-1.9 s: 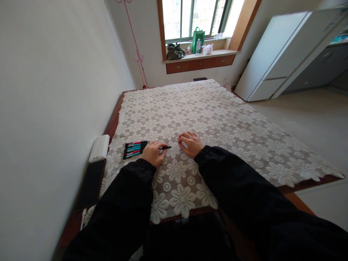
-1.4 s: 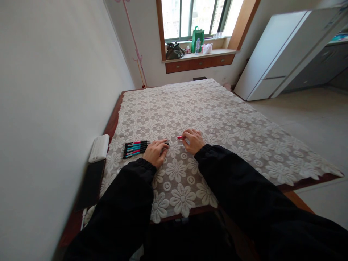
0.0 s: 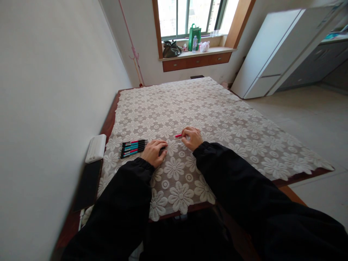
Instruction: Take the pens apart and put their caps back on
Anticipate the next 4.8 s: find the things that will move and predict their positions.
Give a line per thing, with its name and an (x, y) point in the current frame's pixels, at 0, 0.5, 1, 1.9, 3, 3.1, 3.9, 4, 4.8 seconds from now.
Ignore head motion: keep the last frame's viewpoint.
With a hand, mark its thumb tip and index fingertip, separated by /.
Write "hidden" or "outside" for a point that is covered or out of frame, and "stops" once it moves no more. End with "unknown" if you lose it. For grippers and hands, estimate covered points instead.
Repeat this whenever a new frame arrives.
left hand: (166, 151)/(168, 147) (165, 151)/(168, 147) (165, 151)/(169, 148) (163, 147)/(167, 138) (164, 148)/(165, 147) stops
right hand: (183, 138)/(183, 139) (183, 139)/(183, 141) (183, 140)/(182, 141) (181, 137)/(180, 139) (182, 138)/(182, 139) (182, 138)/(182, 139) (177, 142)/(177, 143) stops

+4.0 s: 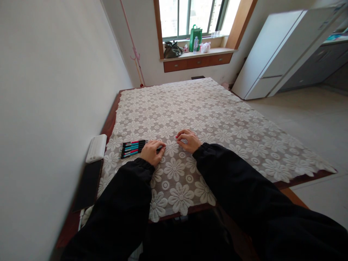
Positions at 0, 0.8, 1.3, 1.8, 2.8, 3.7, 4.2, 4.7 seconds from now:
red pen barrel: (178, 137) (178, 137) (178, 137) (178, 137) (179, 137) (173, 146) (181, 138) (182, 138)
thin pen refill: hidden (171, 144) (171, 148) (173, 151) stops
right hand: (177, 141)/(177, 143) (178, 140)/(175, 143) (178, 145)/(177, 146) (181, 144)/(177, 145) (182, 139)/(178, 136) (170, 149)/(170, 148) (181, 134)/(180, 127) (181, 136)/(179, 132)

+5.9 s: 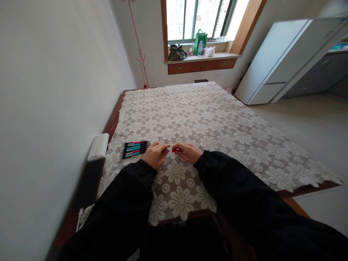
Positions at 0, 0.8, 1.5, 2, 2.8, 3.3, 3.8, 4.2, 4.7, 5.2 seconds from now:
red pen barrel: (177, 151) (177, 150) (180, 141) (178, 141) (180, 143) (180, 143) (179, 144) (177, 147) stops
black pen grip cap: hidden hidden (163, 150) (162, 143) (161, 145) (161, 145) (164, 145) (167, 147) (169, 149) (170, 149)
left hand: (168, 150)/(171, 148) (168, 151)/(170, 150) (163, 151)/(166, 145) (163, 145)/(165, 142) (161, 147)/(164, 144) (161, 148)/(163, 144) (164, 147)/(168, 143) (169, 149)/(169, 146) stops
right hand: (174, 152)/(172, 151) (174, 152)/(176, 152) (180, 141)/(177, 142) (178, 142)/(176, 141) (177, 144)/(174, 144) (177, 144)/(174, 144) (176, 145)/(173, 144) (175, 148)/(172, 147) (175, 149)/(174, 149) (174, 150)/(175, 150)

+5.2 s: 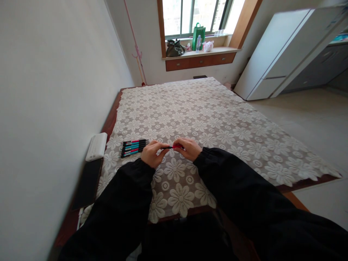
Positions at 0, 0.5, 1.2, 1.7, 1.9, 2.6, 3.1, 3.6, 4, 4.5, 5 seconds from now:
red pen barrel: (177, 146) (176, 147) (177, 146) (177, 146) (176, 146) (176, 145) (175, 140) (174, 138) (174, 138) (176, 136) (206, 127)
black pen grip cap: (168, 147) (168, 147) (168, 146) (169, 146) (168, 146) (169, 146) (164, 141) (163, 140) (164, 141) (165, 139) (197, 128)
left hand: (168, 149)/(169, 146) (168, 149)/(169, 146) (165, 145)/(164, 151) (166, 146)/(166, 143) (165, 145)/(164, 151) (165, 145)/(164, 148) (161, 141)/(160, 142) (160, 141)/(158, 142) (159, 141)/(158, 145) (161, 141)/(159, 137) (162, 143)/(163, 143)
right hand: (173, 149)/(173, 148) (173, 148)/(173, 149) (173, 147)/(173, 148) (173, 146)/(173, 147) (173, 147)/(172, 147) (173, 146)/(172, 144) (175, 142)/(174, 134) (186, 134)/(180, 135) (181, 137)/(180, 135) (183, 135)/(182, 134) (212, 125)/(210, 125)

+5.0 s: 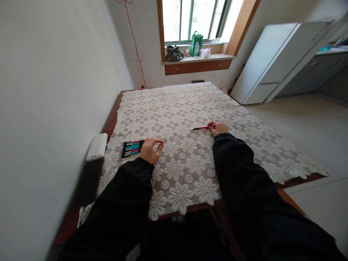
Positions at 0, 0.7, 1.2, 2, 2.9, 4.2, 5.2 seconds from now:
teal pen with black grip: hidden hidden hidden hidden (153, 140) (170, 142) (173, 144)
left hand: (162, 143)/(163, 143) (143, 150)/(146, 147) (147, 149)/(149, 149) (147, 151)/(146, 148) (157, 143)/(160, 141) (159, 139)/(155, 140) (162, 147)/(162, 151)
right hand: (209, 127)/(208, 127) (202, 124)/(199, 123) (195, 127)/(193, 128) (193, 129)/(190, 130) (191, 131)/(188, 132) (179, 145)/(181, 149) (181, 139)/(188, 145)

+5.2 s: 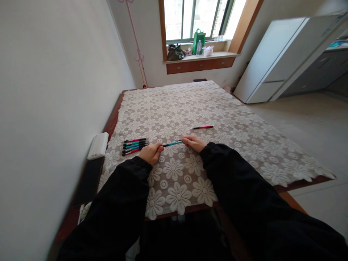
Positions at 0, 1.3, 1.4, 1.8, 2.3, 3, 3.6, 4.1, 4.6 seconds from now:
right hand: (180, 139)/(188, 145) (179, 142)/(187, 145) (180, 140)/(188, 145) (179, 144)/(185, 147) (179, 144)/(180, 148) (177, 147)/(184, 150) (177, 147)/(185, 150) (177, 147)/(184, 150) (177, 148)/(177, 149)

